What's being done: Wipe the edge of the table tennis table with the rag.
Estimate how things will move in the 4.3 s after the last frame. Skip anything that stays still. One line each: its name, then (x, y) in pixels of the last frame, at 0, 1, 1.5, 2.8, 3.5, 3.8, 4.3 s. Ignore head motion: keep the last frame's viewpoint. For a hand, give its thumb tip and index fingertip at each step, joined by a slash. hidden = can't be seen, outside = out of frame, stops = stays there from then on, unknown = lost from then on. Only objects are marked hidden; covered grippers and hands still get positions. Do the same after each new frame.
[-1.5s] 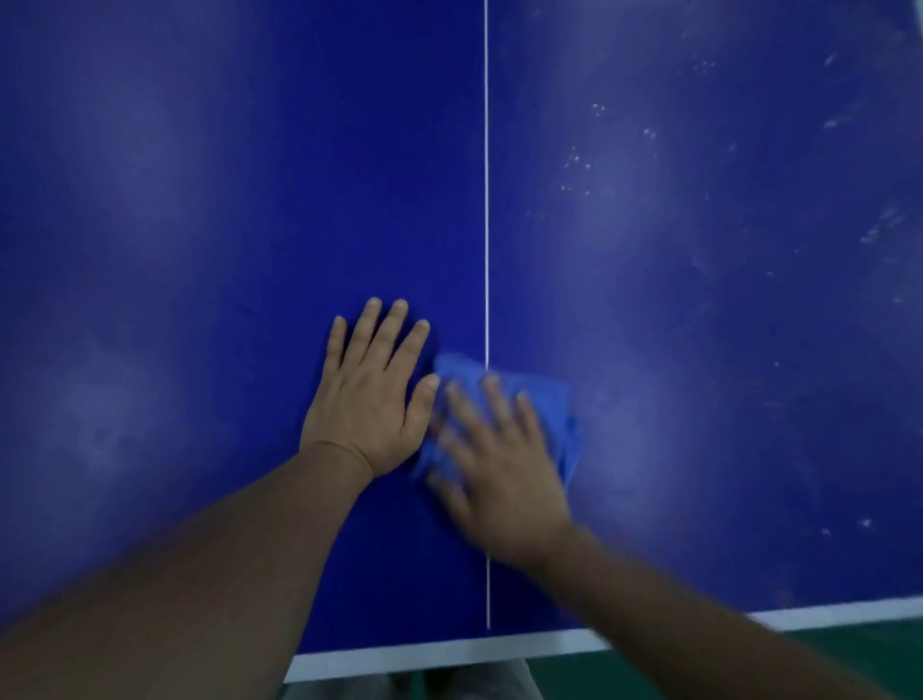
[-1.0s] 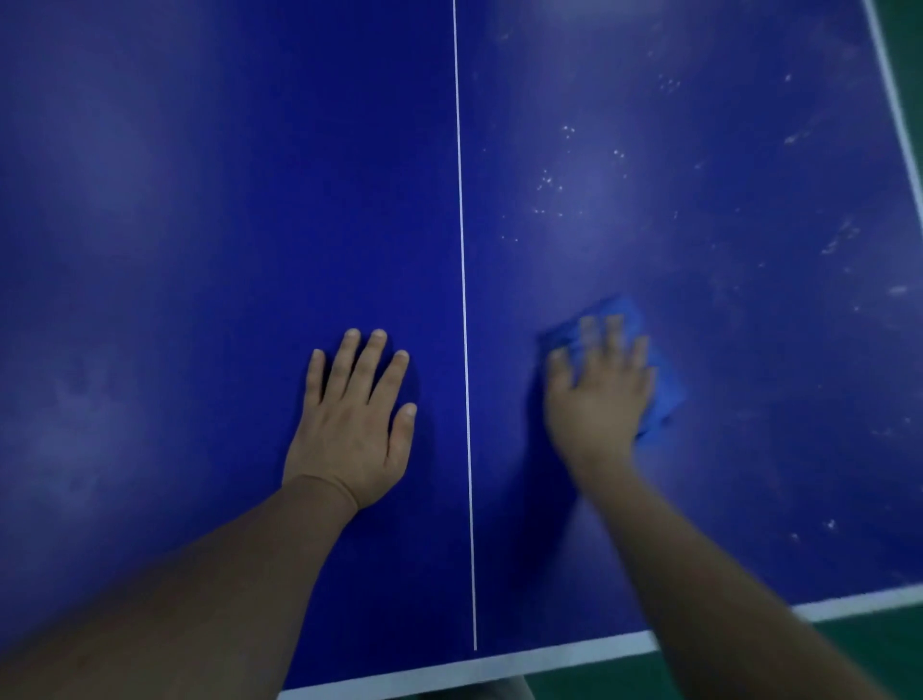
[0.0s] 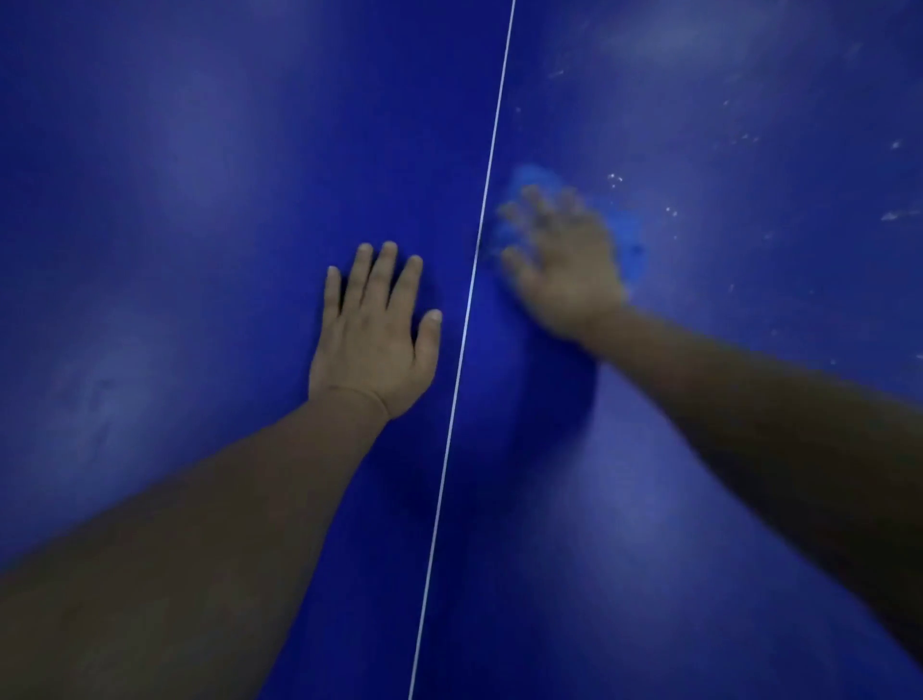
blue rag: (567, 238) (515, 408) (529, 238) (527, 115) (767, 140) (602, 148) (554, 171)
left hand: (424, 306)/(401, 251) (415, 292)/(396, 251) (447, 226)/(417, 172) (452, 242)/(436, 202) (468, 238)/(446, 199) (520, 246)/(491, 190) (550, 271)/(525, 232)
right hand: (510, 251)/(514, 216) (471, 454)/(448, 403) (469, 262)/(460, 217) (473, 122)/(471, 100) (731, 96)/(758, 93) (553, 158)/(552, 122) (508, 189)/(496, 152)

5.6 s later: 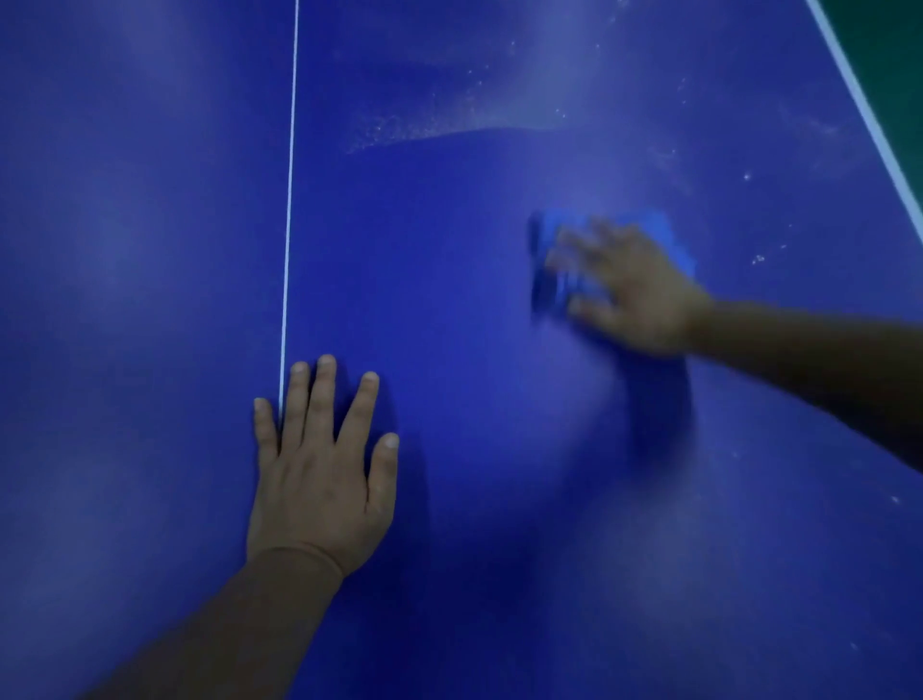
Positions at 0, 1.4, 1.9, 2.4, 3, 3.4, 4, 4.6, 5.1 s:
blue rag: (613, 267) (641, 414) outside outside outside outside outside outside outside
left hand: (383, 432)/(361, 376) outside/(311, 642) outside/(312, 641) outside/(291, 650) outside outside outside outside outside
right hand: (559, 302)/(540, 260) (572, 414)/(581, 361) outside outside outside outside outside outside outside

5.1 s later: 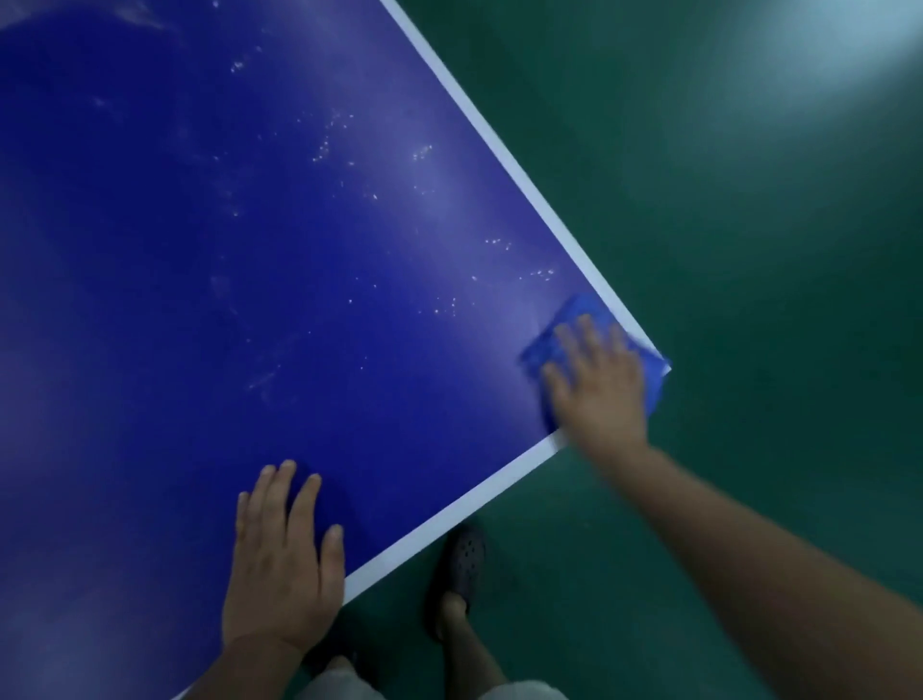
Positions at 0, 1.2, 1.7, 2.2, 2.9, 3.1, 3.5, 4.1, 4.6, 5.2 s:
blue rag: (594, 364) (593, 364) (247, 409) (241, 419) (255, 227) (257, 289) (492, 269) (572, 268) (558, 229) (600, 184)
left hand: (330, 525)/(306, 485) (330, 524)/(311, 473) (136, 464)/(128, 434) (170, 447)/(111, 421) (177, 445)/(146, 419) (174, 450)/(142, 423) (191, 457)/(149, 418) (357, 377)/(332, 349) (361, 378)/(334, 357) (358, 376)/(336, 355)
right hand: (549, 367)/(562, 333) (539, 351)/(571, 321) (217, 466)/(200, 434) (225, 491)/(191, 473) (221, 258)/(214, 225) (203, 310)/(221, 269) (443, 259)/(462, 229) (535, 250)/(553, 224) (519, 228)/(528, 202) (602, 177)/(616, 187)

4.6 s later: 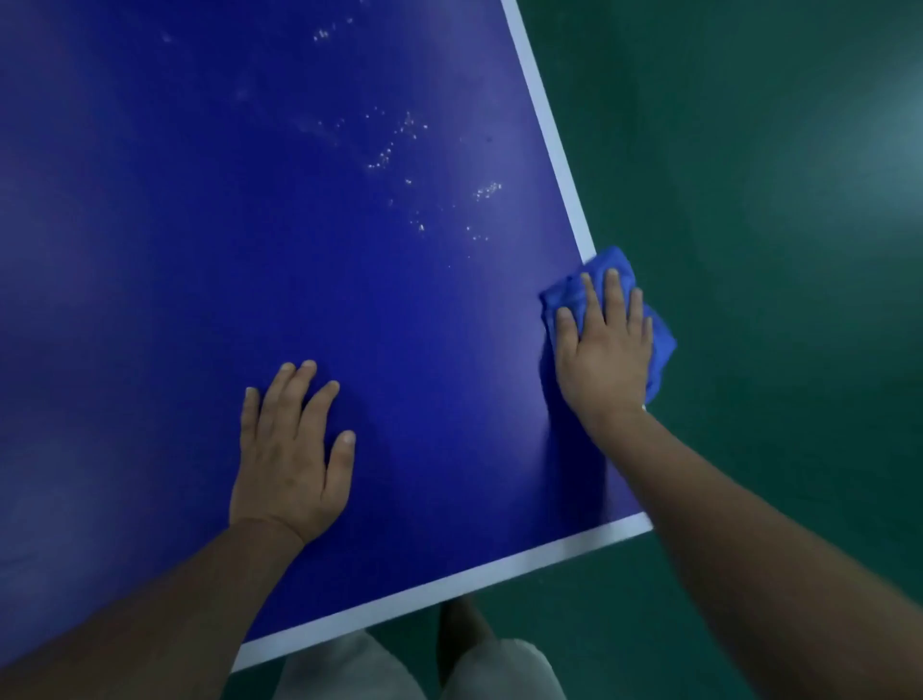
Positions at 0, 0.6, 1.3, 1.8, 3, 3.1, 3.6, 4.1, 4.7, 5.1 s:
blue rag: (609, 325) (673, 286) (410, 414) (494, 379) (405, 481) (483, 402) (328, 462) (91, 527) (93, 607) (40, 668)
left hand: (342, 429)/(325, 389) (339, 426)/(327, 388) (305, 421)/(305, 377) (238, 409)/(233, 373) (156, 523)/(155, 476) (107, 595)/(103, 545) outside outside outside outside
right hand: (565, 312)/(586, 279) (678, 283)/(690, 293) (401, 394)/(423, 389) (439, 369)/(480, 327) (363, 495)/(341, 451) (438, 381)/(440, 336) (278, 461)/(266, 418) (40, 557)/(26, 513) (57, 651)/(39, 610) outside

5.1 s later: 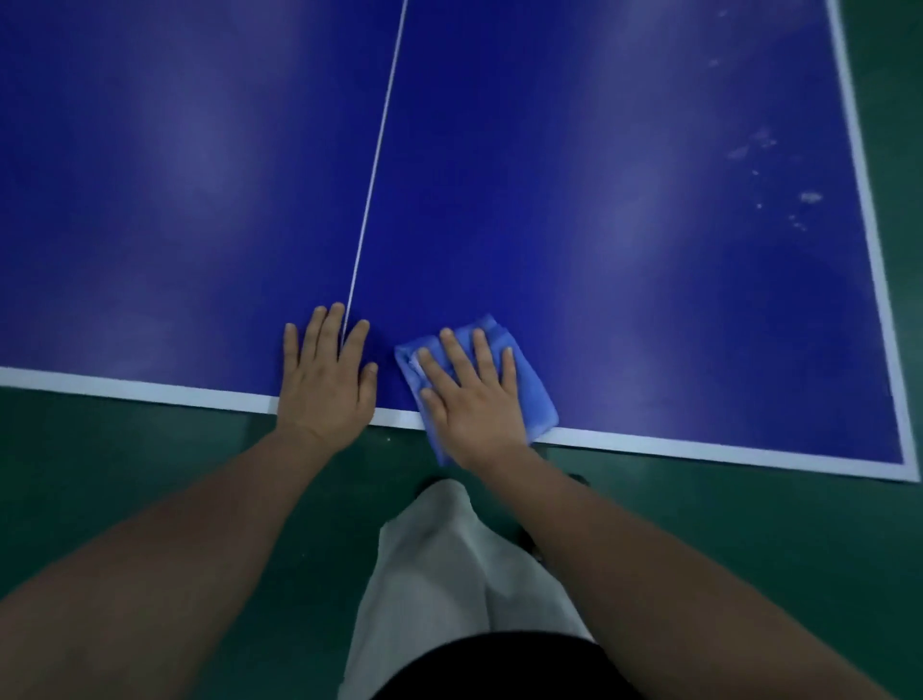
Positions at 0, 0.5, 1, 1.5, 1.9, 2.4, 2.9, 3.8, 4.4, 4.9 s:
blue rag: (476, 387) (672, 409) (865, 411) (905, 423) (790, 318) (862, 313) (693, 250) (868, 225) (911, 171) (845, 206)
left hand: (370, 361)/(355, 324) (509, 385)/(493, 338) (632, 385)/(615, 350) (701, 288)/(681, 268) (701, 284)/(678, 266) (699, 285)/(677, 267) (705, 243)/(660, 219) (679, 206)/(645, 194) stops
right hand: (428, 389)/(425, 354) (630, 378)/(645, 348) (833, 377)/(848, 356) (873, 391)/(879, 374) (757, 318)/(746, 287) (815, 301)/(825, 276) (662, 264)/(643, 230) (825, 207)/(834, 196) (909, 157)/(912, 160) (826, 195)/(825, 183)

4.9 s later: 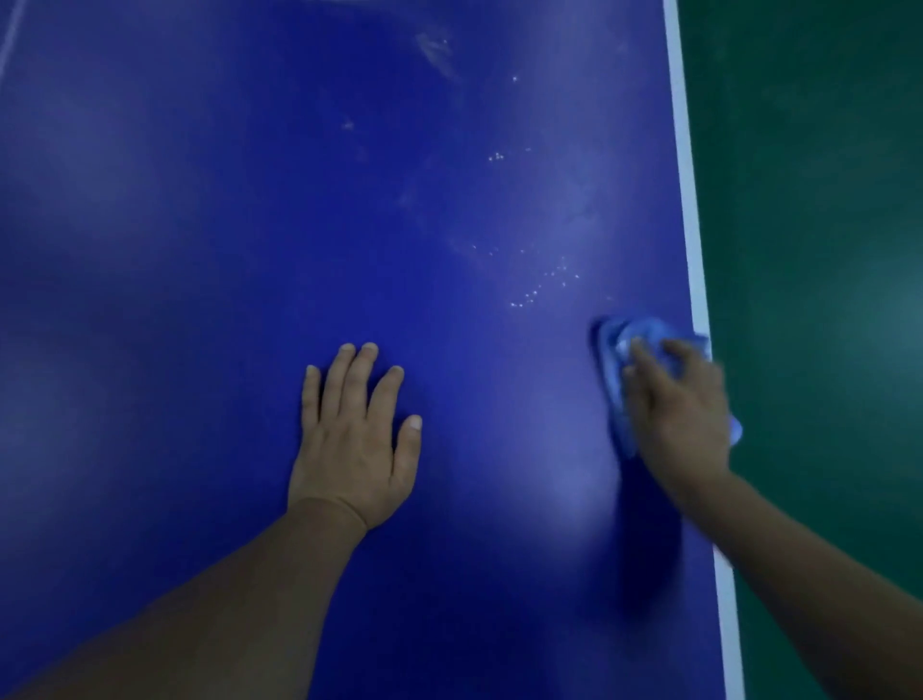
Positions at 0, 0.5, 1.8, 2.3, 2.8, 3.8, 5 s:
blue rag: (660, 382) (598, 269) (445, 322) (508, 148) (634, 179) (686, 378) (645, 578)
left hand: (408, 414)/(388, 372) (408, 409)/(395, 358) (402, 413)/(371, 352) (400, 417)/(373, 366) (398, 416)/(388, 363) (526, 522)/(487, 466) outside
right hand: (635, 367)/(639, 339) (583, 261)/(582, 236) (421, 347)/(393, 313) (475, 142)/(474, 121) (607, 177)/(608, 153) (663, 377)/(645, 349) (623, 616)/(597, 595)

